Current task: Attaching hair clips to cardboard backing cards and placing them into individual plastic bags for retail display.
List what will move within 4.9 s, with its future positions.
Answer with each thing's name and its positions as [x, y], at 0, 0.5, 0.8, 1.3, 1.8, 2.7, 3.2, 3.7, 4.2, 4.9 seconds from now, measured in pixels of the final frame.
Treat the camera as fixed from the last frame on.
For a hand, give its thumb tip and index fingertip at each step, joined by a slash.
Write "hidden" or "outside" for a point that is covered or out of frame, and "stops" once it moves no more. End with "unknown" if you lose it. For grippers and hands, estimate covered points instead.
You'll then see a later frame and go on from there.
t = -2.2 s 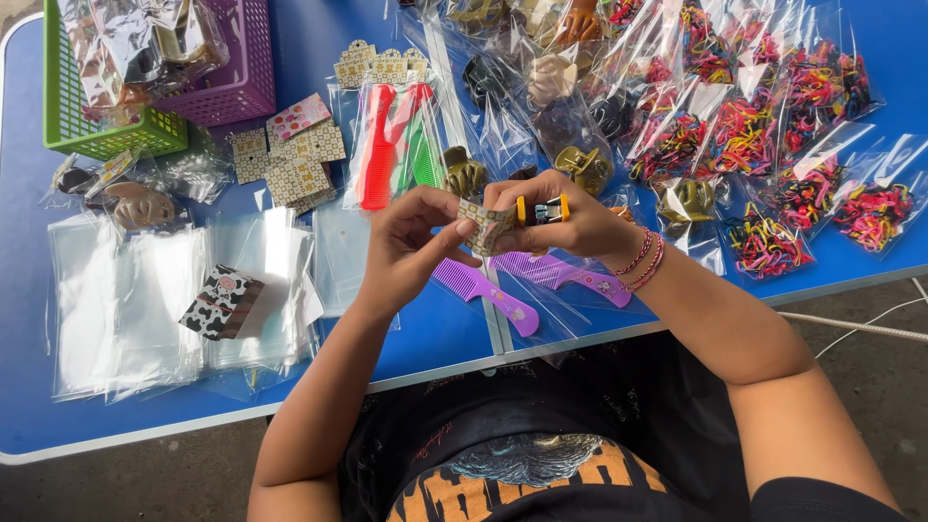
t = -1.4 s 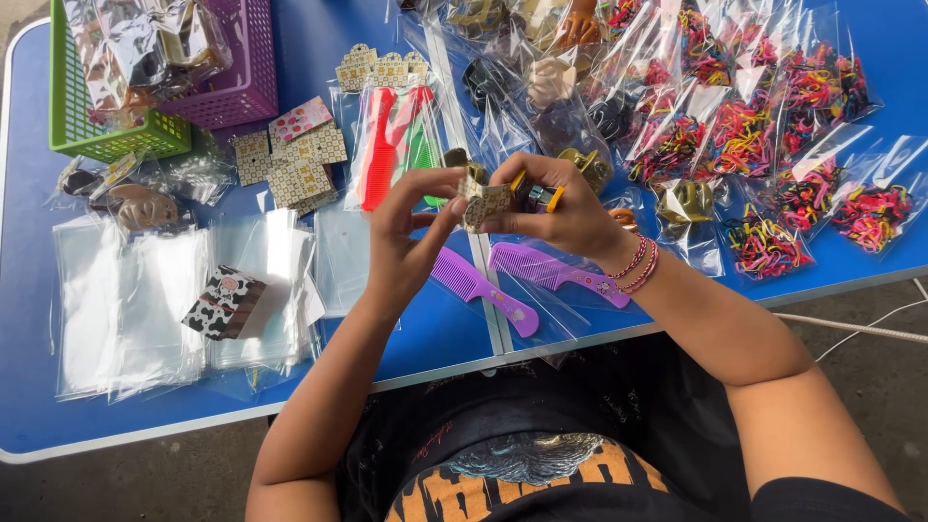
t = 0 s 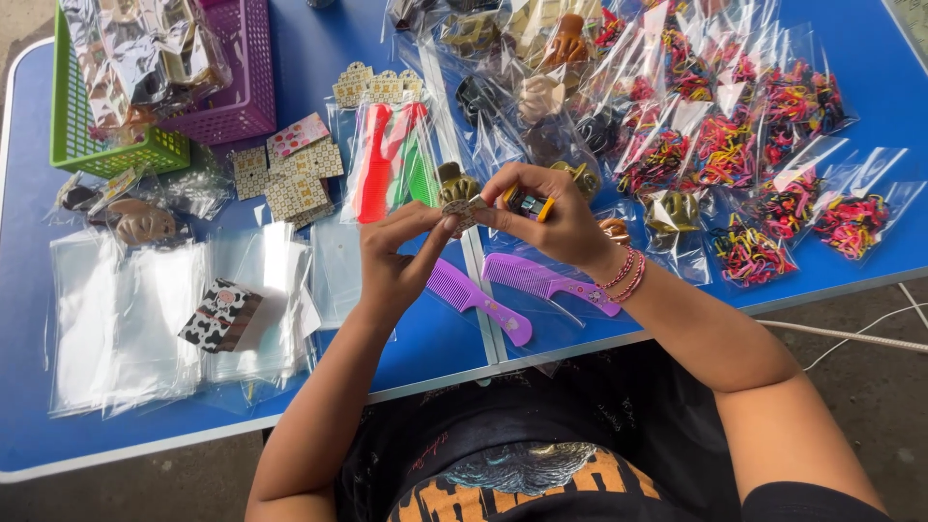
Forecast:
yellow and black stapler: [528, 204] [526, 209] [531, 204] [527, 200] [531, 196] [516, 214] [519, 217] [598, 196] [514, 275] [591, 138]
gold-patterned cardboard backing card: [464, 209] [479, 218] [427, 229] [402, 236] [400, 234] [442, 203] [430, 201] [398, 216] [446, 250] [409, 260]
left hand: [455, 220]/[465, 215] [463, 224]/[466, 216] [450, 213]/[451, 207] [465, 220]/[458, 202] [464, 222]/[461, 198] [456, 215]/[449, 190] [438, 208]/[433, 184] [392, 207]/[399, 165] [437, 248]/[444, 222] [440, 237]/[446, 229]
right hand: [477, 211]/[481, 202] [475, 216]/[482, 210] [471, 219]/[485, 203] [472, 210]/[480, 203] [474, 203]/[490, 192] [461, 216]/[465, 194] [467, 209]/[467, 198] [543, 172]/[557, 165] [463, 270]/[454, 270] [548, 138]/[558, 103]

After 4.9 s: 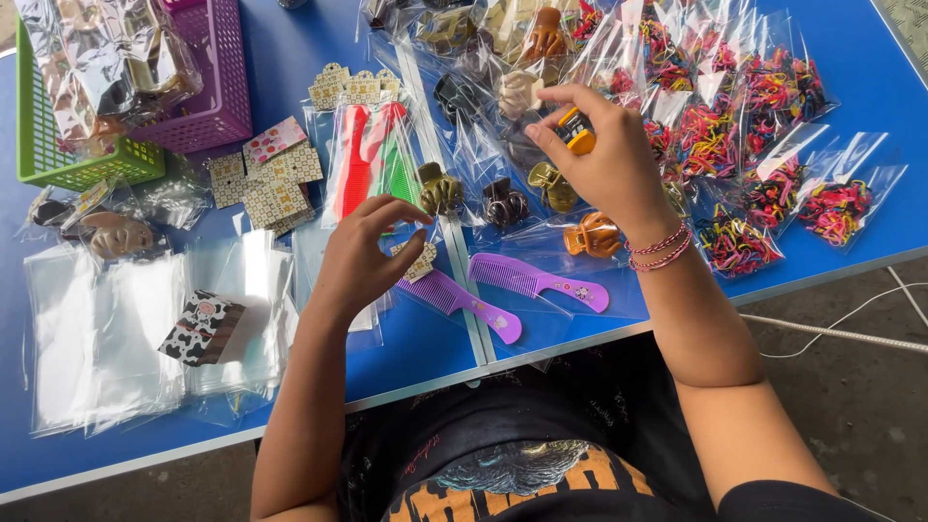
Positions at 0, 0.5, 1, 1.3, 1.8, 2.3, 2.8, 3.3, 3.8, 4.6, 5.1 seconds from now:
yellow and black stapler: [574, 130] [561, 189] [567, 206] [538, 199] [530, 194] [514, 217] [542, 178] [527, 191] [528, 188] [538, 186] [539, 186]
clear bag with olive claw clip: [548, 177] [490, 209] [447, 243] [436, 239] [441, 244] [449, 255] [448, 235] [458, 230] [444, 237] [448, 258] [450, 257]
left hand: [427, 235]/[432, 227] [490, 250]/[470, 193] [426, 225]/[435, 200] [407, 216]/[420, 193] [415, 218]/[428, 200] [435, 225]/[443, 211] [403, 210]/[418, 194] [422, 209]/[425, 179] [402, 204]/[408, 192] [417, 212]/[426, 202] [408, 213]/[421, 213]
right hand: [531, 131]/[540, 96] [494, 179]/[510, 164] [493, 232]/[514, 194] [476, 241]/[488, 204] [473, 228]/[480, 204] [463, 244]/[462, 226] [482, 198]/[482, 169] [479, 205]/[469, 175] [480, 202]/[471, 180] [482, 191]/[477, 194] [488, 188]/[478, 196]

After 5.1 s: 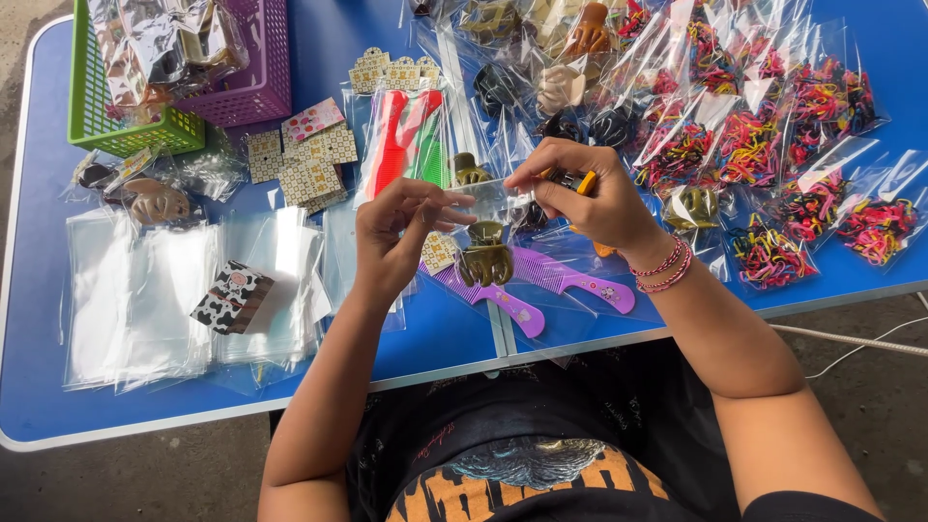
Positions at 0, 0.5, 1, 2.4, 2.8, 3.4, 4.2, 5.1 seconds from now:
yellow and black stapler: [576, 181] [566, 181] [563, 173] [560, 193] [559, 194] [555, 196] [548, 195] [559, 187]
gold-patterned cardboard backing card: [439, 252] [439, 252] [439, 252] [421, 183] [460, 194] [469, 202] [482, 199] [488, 195]
left hand: [442, 200]/[455, 201] [436, 202]/[455, 203] [459, 211]/[457, 198] [404, 190]/[383, 159] [445, 202]/[436, 173] [455, 209]/[449, 176] [468, 210]/[460, 172] [475, 215]/[466, 190]
right hand: [523, 181]/[513, 188] [509, 198]/[505, 186] [506, 192]/[505, 166] [501, 198]/[504, 199] [499, 199]/[504, 203] [498, 203]/[501, 205] [495, 206]/[496, 192] [502, 200]/[505, 188]

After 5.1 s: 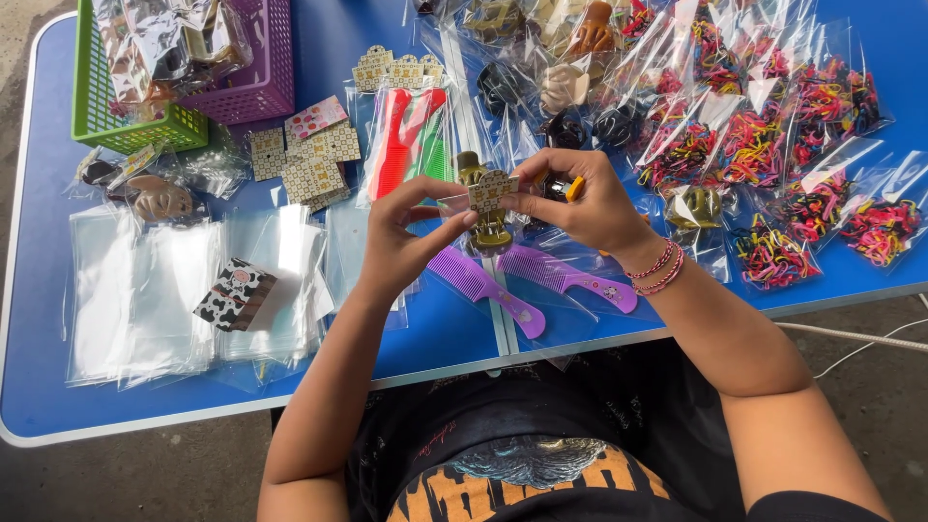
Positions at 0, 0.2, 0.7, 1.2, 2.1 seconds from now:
yellow and black stapler: [563, 187] [560, 189] [599, 164] [617, 168] [547, 195]
clear bag with olive claw clip: [490, 231] [487, 231] [475, 241] stops
left hand: [478, 214]/[470, 189] [475, 212]/[470, 195] [459, 208]/[456, 202] [460, 211]/[457, 203] [474, 214]/[467, 204]
right hand: [505, 200]/[508, 187] [503, 202]/[506, 190] [587, 147]/[597, 110] [682, 82]/[559, 119] [515, 227]/[501, 155]

